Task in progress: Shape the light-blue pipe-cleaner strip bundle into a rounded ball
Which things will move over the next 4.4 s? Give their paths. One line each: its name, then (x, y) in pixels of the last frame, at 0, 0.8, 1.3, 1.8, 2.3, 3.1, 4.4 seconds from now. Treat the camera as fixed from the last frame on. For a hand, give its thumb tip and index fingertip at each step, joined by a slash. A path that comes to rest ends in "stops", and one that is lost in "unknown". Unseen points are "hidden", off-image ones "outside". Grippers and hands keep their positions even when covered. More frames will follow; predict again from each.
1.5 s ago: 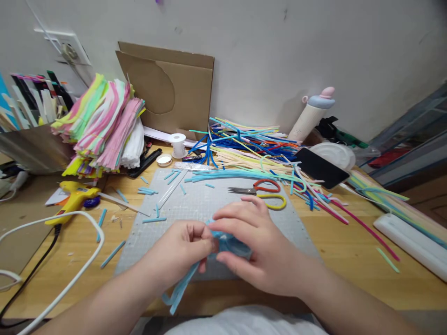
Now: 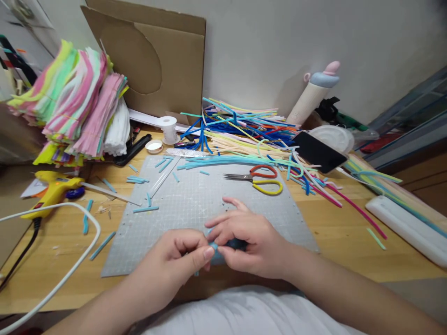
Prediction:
light-blue pipe-cleaner bundle: (225, 248) (213, 219) (207, 212) (217, 217) (221, 224) (218, 233) (211, 238)
left hand: (216, 250)/(199, 276) (217, 234)/(204, 250) (206, 230)/(192, 249) (213, 237)/(199, 255) (218, 231)/(205, 248) (216, 233)/(204, 247) (209, 233)/(204, 248)
right hand: (221, 252)/(219, 255) (218, 233)/(213, 236) (226, 210)/(220, 207) (220, 240)/(214, 219) (223, 229)/(217, 215) (226, 205)/(221, 196) (210, 240)/(202, 235)

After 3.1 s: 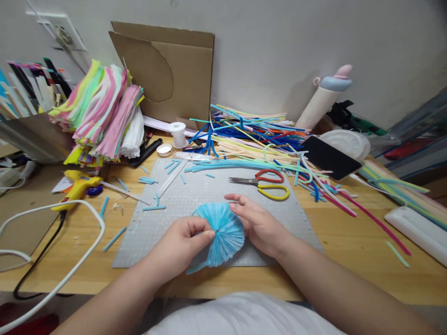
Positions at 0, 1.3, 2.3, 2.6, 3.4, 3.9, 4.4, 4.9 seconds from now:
light-blue pipe-cleaner bundle: (220, 234) (214, 239) (211, 236) (210, 236) (210, 237) (212, 240) (215, 235) (219, 239)
left hand: (218, 233)/(206, 247) (212, 234)/(207, 248) (208, 240)/(195, 257) (209, 238)/(205, 258) (201, 236)/(195, 243) (210, 248)/(209, 244) (213, 234)/(206, 252) (216, 241)/(205, 263)
right hand: (229, 207)/(225, 199) (213, 240)/(205, 235) (212, 240)/(209, 237) (213, 238)/(209, 238) (212, 239)/(209, 240) (211, 240)/(210, 239) (223, 223)/(220, 204) (224, 246)/(211, 236)

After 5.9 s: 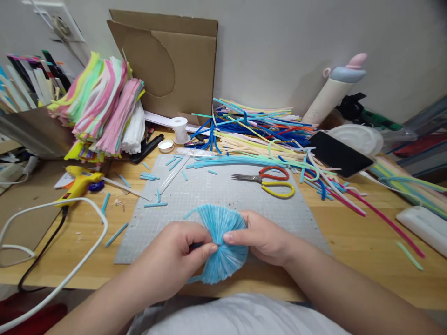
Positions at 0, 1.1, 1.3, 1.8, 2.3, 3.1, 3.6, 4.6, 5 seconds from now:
light-blue pipe-cleaner bundle: (221, 242) (223, 243) (218, 237) (220, 232) (217, 227) (222, 176) (224, 180) (218, 186) (222, 186)
left hand: (217, 246)/(207, 265) (217, 245)/(200, 263) (214, 238)/(203, 257) (217, 231)/(203, 251) (213, 226)/(203, 244) (219, 191)/(215, 207) (218, 203)/(220, 212) (236, 217)/(235, 239) (239, 216)/(232, 239)
right hand: (225, 237)/(220, 239) (231, 210)/(236, 223) (231, 209)/(222, 223) (222, 233)/(212, 224) (229, 208)/(218, 213) (219, 189)/(207, 194) (222, 193)/(219, 197) (228, 188)/(226, 199) (230, 190)/(232, 193)

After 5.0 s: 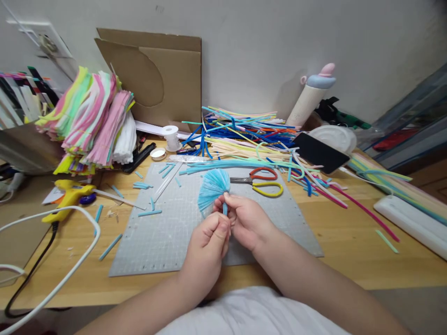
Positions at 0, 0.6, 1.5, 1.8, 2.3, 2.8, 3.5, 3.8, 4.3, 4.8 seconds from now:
light-blue pipe-cleaner bundle: (214, 191) (214, 191) (205, 217) (205, 220) (206, 216) (207, 210) stops
left hand: (229, 219)/(225, 241) (224, 274)/(228, 275) (210, 209)/(215, 211) (213, 218)/(215, 216) (205, 196)/(208, 210) (214, 211)/(217, 210) (217, 212)/(220, 204) (212, 207)/(216, 205) (219, 213)/(218, 210) (216, 211)/(218, 204)
right hand: (222, 194)/(224, 197) (225, 191)/(230, 209) (210, 215)/(225, 227) (211, 222)/(227, 234) (212, 215)/(228, 226) (213, 207)/(220, 222) (213, 204)/(222, 219) (213, 205)/(221, 221) (215, 207)/(221, 222) (215, 214)/(223, 228)

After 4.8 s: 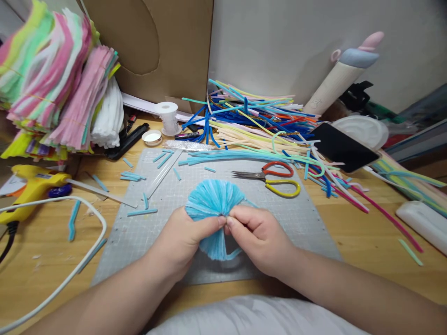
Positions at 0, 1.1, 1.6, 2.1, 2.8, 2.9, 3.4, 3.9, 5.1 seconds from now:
light-blue pipe-cleaner bundle: (216, 214) (211, 231) (215, 236) (216, 219) (217, 256) (218, 262) (220, 255) (222, 225) (213, 231)
left hand: (230, 218)/(230, 207) (229, 231)/(229, 224) (226, 229)/(225, 226) (202, 197)/(209, 183) (214, 236)/(230, 228) (218, 242)/(232, 233) (217, 244)/(231, 239) (230, 234)/(224, 233) (229, 228)/(228, 216)
right hand: (227, 221)/(239, 240) (228, 238)/(239, 253) (226, 234)/(245, 244) (228, 215)/(239, 230) (224, 221)/(242, 239) (227, 227)/(244, 242) (228, 235)/(236, 250) (226, 233)/(236, 249) (226, 229)/(242, 247)

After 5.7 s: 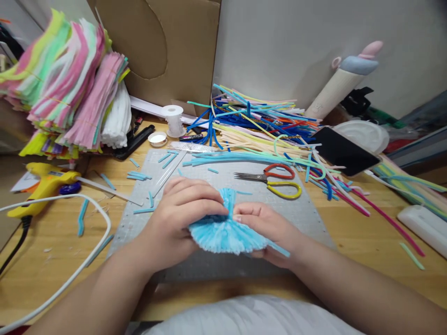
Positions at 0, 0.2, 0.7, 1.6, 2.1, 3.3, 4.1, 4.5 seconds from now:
light-blue pipe-cleaner bundle: (225, 231) (225, 232) (219, 230) (218, 227) (226, 204) (227, 235) (224, 222) (220, 234)
left hand: (216, 224)/(230, 216) (226, 239)/(228, 235) (226, 213)/(227, 219) (230, 217)/(228, 218) (208, 212)/(211, 175) (208, 226)/(230, 213) (219, 228)/(228, 235) (226, 234)/(218, 237)
right hand: (230, 214)/(240, 228) (228, 230)/(239, 238) (230, 225)/(240, 241) (230, 225)/(240, 239) (236, 209)/(246, 222) (227, 215)/(241, 228) (233, 229)/(239, 238) (234, 235)/(239, 250)

